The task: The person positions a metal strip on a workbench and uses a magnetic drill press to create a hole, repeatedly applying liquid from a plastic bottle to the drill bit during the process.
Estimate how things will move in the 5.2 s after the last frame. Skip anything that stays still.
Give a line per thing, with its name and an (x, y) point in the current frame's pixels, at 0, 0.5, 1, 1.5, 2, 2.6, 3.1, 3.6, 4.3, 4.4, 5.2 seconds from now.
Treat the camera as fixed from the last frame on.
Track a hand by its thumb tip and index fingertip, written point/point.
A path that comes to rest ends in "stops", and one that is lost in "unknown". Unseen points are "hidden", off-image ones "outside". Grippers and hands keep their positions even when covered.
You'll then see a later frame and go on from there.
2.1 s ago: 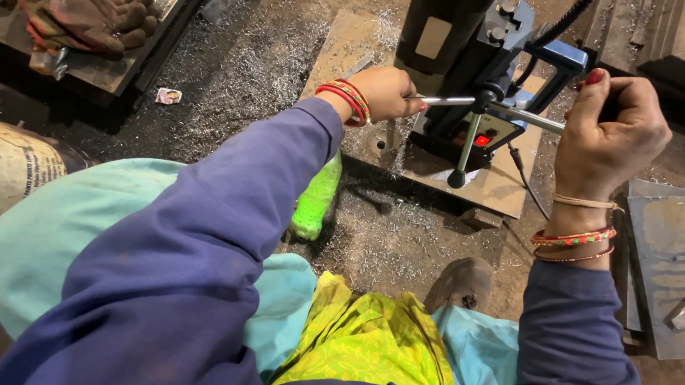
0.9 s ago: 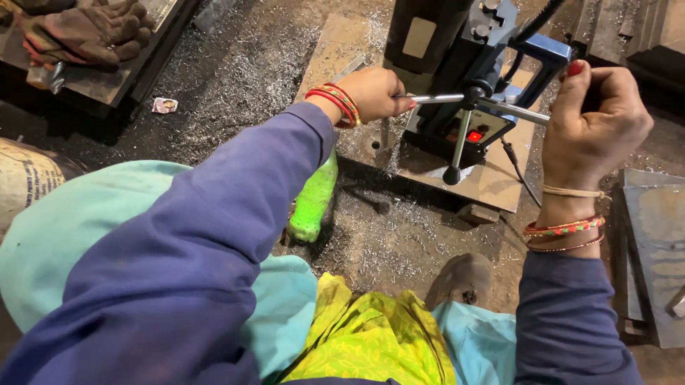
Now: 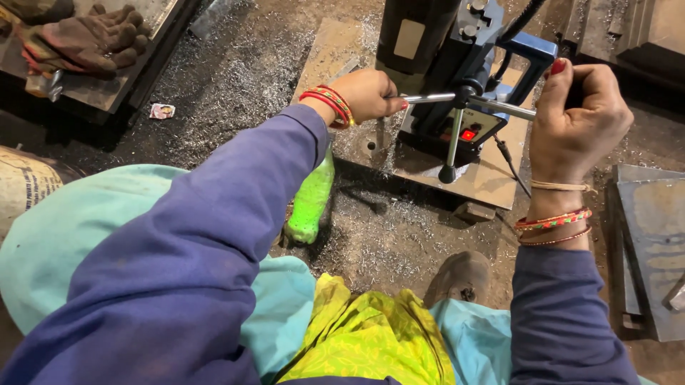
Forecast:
green plastic bottle: (311, 194) (311, 194) (316, 201) (315, 198) (333, 204) (352, 200) stops
right hand: (565, 66)/(555, 87) (376, 167)/(373, 154) (308, 214)/(338, 202) (297, 211)/(324, 206) (319, 213)/(332, 210) (340, 206)/(352, 209) (340, 211)/(355, 208) stops

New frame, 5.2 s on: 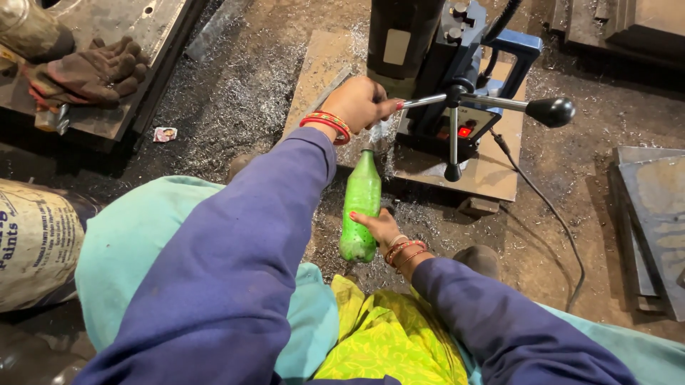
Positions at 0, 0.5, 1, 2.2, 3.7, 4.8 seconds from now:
right hand: (351, 215)/(364, 212) (351, 215)/(365, 212) (350, 217)/(364, 214) (480, 183)/(481, 189) (506, 84)/(514, 93) (508, 81)/(515, 91)

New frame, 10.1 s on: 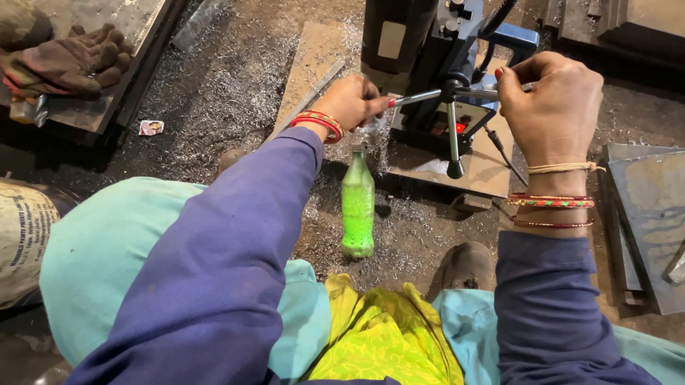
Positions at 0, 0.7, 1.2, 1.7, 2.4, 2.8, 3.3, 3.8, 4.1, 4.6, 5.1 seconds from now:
right hand: (509, 67)/(510, 71) (509, 69)/(513, 74) (504, 67)/(509, 68) (504, 66)/(510, 68) (506, 52)/(515, 81) (506, 45)/(506, 80) (504, 55)/(510, 84) (527, 41)/(510, 74) (534, 38)/(514, 73) (540, 40)/(517, 73) (542, 39)/(519, 75)

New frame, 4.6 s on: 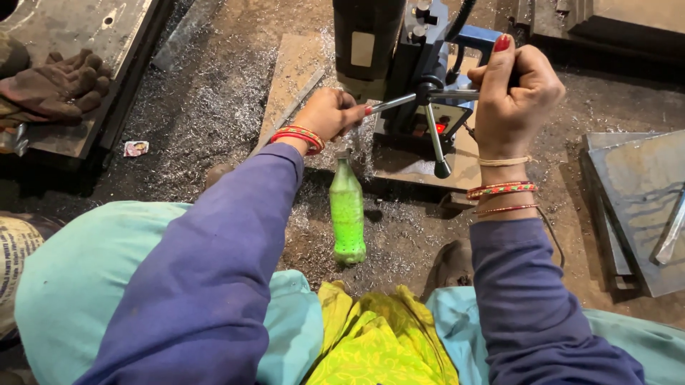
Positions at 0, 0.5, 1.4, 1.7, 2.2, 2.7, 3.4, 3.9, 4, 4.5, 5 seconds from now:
left hand: (367, 110)/(359, 124) (369, 110)/(358, 125) (368, 110)/(359, 123) (369, 111)/(359, 124) (370, 111)/(359, 124) (372, 111)/(360, 123) (370, 111)/(361, 123) (360, 96)/(358, 108) (341, 91)/(341, 105) (365, 216)/(322, 213) (363, 221)/(335, 213)
right hand: (507, 39)/(488, 72) (509, 38)/(490, 74) (509, 38)/(492, 73) (511, 36)/(493, 74) (513, 41)/(493, 74) (536, 49)/(501, 72) (561, 55)/(504, 86) (549, 33)/(508, 92) (549, 29)/(510, 90) (550, 31)/(509, 90) (556, 31)/(513, 91)

